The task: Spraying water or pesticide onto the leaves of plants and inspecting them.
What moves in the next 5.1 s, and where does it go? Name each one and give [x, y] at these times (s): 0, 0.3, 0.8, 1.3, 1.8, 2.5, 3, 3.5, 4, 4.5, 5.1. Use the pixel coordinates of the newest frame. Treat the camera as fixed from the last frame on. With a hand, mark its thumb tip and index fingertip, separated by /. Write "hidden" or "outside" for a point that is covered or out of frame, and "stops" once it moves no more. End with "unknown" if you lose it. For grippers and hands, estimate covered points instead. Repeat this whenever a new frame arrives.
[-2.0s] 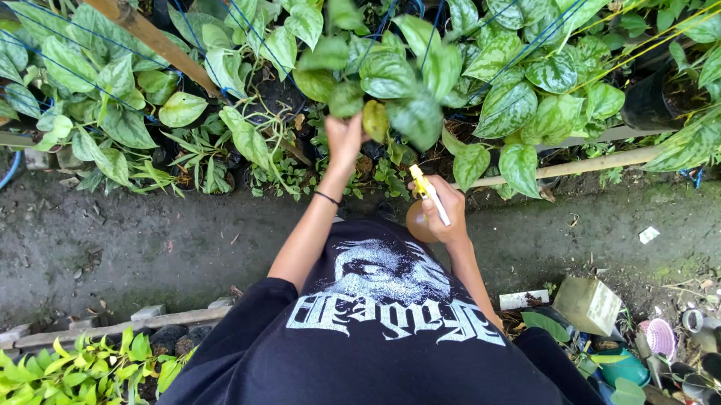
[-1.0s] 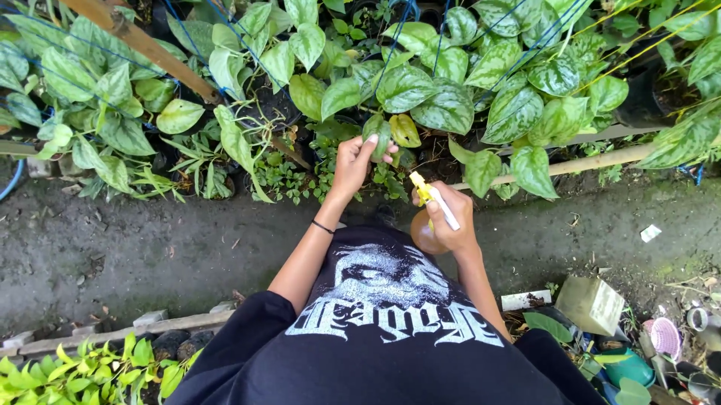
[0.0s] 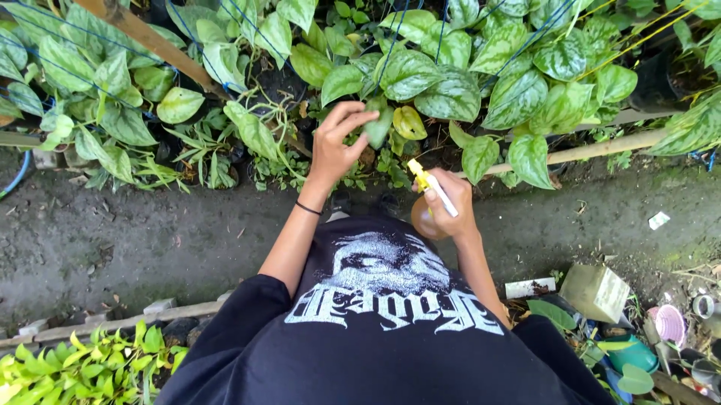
spray bottle with yellow and white trigger head: [429, 204] [431, 204] [428, 201] [426, 196] [417, 190] [417, 183] [417, 183] [422, 182] [431, 187] [435, 188] [433, 181]
left hand: [364, 134]/[374, 112] [369, 115]/[367, 109] [351, 104]/[359, 108] [316, 76]/[334, 70] [340, 96]/[342, 84] [318, 113]/[332, 92] [334, 90]/[341, 85] [300, 90]/[334, 103] [342, 40]/[357, 40] [376, 63]/[364, 65] [375, 79]/[367, 95]
right hand: [425, 191]/[420, 184] [427, 190]/[417, 180] [427, 188]/[420, 186] [423, 190]/[413, 171] [410, 171]/[404, 171] [412, 165]/[405, 167] [411, 168]/[405, 170] [418, 165]/[413, 171] [435, 171]/[424, 172] [439, 170]/[428, 170] [435, 163]/[423, 161]

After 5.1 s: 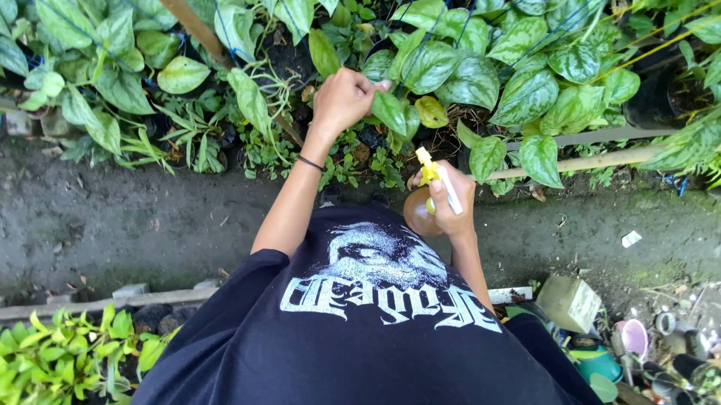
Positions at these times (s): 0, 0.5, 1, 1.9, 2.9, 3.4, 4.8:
spray bottle with yellow and white trigger head: [429, 196] [435, 199] [480, 198] [493, 207] [437, 180] [445, 175] [434, 186]
left hand: [381, 87]/[371, 102] [385, 98]/[382, 104] [414, 121]/[412, 127] [406, 117]/[415, 88] [380, 85]/[382, 89] [389, 101]/[388, 81] [397, 103]/[389, 90]
right hand: [434, 180]/[421, 175] [442, 184]/[424, 176] [457, 173]/[468, 172] [487, 169]/[479, 182] [417, 156]/[435, 163] [433, 151]/[443, 158] [426, 171]/[427, 164]

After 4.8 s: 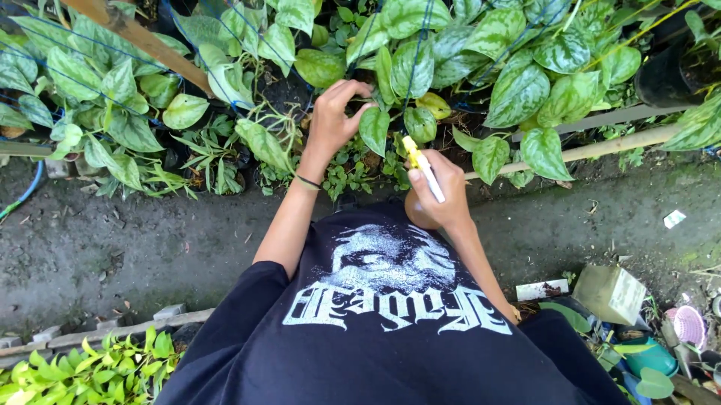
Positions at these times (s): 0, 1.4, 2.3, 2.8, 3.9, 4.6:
spray bottle with yellow and white trigger head: [422, 183] [431, 189] [698, 192] [638, 87] [567, 22] [583, 24]
left hand: [375, 105]/[365, 94] [350, 87]/[352, 63] [480, 77]/[490, 7] [468, 23]/[460, 24] [418, 14]/outside [446, 1]/outside
right hand: [411, 170]/[412, 162] [437, 177]/[420, 158] outside/[690, 128] [631, 21]/[583, 39] outside/[516, 26] outside/[519, 10]

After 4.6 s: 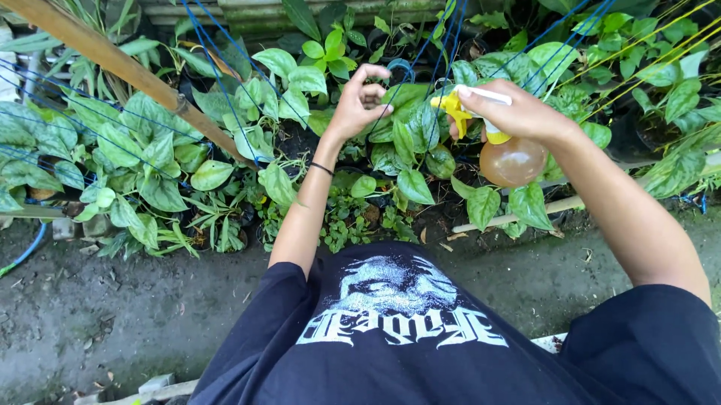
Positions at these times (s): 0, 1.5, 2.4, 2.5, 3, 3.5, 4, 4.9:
spray bottle with yellow and white trigger head: [496, 135] [490, 138] [351, 246] [330, 247] [199, 306] [154, 301] [159, 292] [167, 313]
left hand: [396, 108]/[380, 87] [372, 130]/[373, 115] [320, 246]/[299, 207] [341, 261]/[304, 213] [215, 309]/[212, 269] [160, 295]/[174, 273] [162, 281]/[191, 268] [161, 309]/[194, 276]
right hand: [460, 94]/[448, 122] [475, 141]/[459, 121] [333, 253]/[332, 212] [309, 271]/[319, 209] [263, 251]/[257, 214] [269, 216]/[272, 207] [266, 213]/[238, 207] [260, 214]/[255, 193]

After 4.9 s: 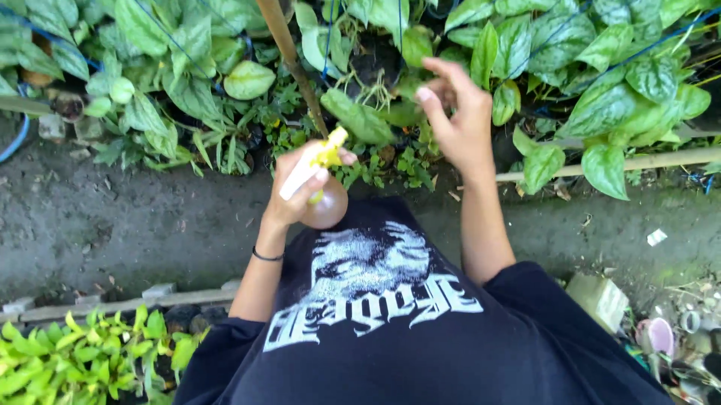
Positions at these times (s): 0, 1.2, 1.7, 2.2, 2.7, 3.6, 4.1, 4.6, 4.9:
spray bottle with yellow and white trigger head: [319, 182] [378, 148] [370, 146] [335, 158] [352, 158] [333, 180] [334, 183] [369, 164] [393, 141]
left hand: [323, 174]/[340, 150] [385, 131]/[394, 106] [371, 122]/[380, 114] [341, 143]/[342, 120] [371, 152]/[369, 129] [350, 168]/[348, 154] [349, 174]/[349, 157] [390, 154]/[386, 139] [413, 126]/[410, 115]
right hand: [425, 89]/[419, 63] [397, 37]/[399, 39] [397, 26]/[394, 30] [456, 70]/[452, 65] [397, 102]/[385, 95] [437, 67]/[397, 72] [421, 78]/[437, 19] [447, 17]/[452, 18] [471, 11]/[479, 20]

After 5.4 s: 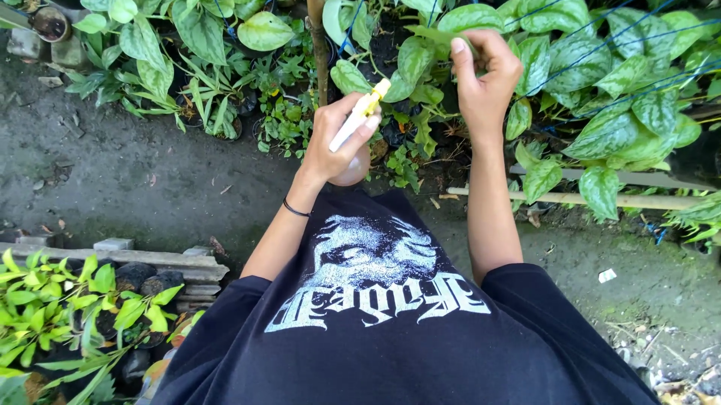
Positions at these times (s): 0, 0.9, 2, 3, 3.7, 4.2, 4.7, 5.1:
spray bottle with yellow and white trigger head: [354, 133] [346, 137] [340, 156] [352, 151] [363, 153] [382, 130] [378, 134] [364, 149]
left hand: [376, 122]/[376, 112] [368, 127]/[367, 109] [362, 147]/[361, 135] [371, 140]/[375, 130] [384, 144]/[386, 133] [405, 116]/[403, 112] [397, 118]/[398, 110] [381, 134]/[383, 124]
right hand: [455, 40]/[458, 43] [409, 65]/[393, 70] [401, 78]/[415, 41] [426, 51]/[422, 11] [433, 57]/[417, 40] [456, 20]/[456, 51] [467, 33]/[461, 28] [458, 116]/[454, 119]

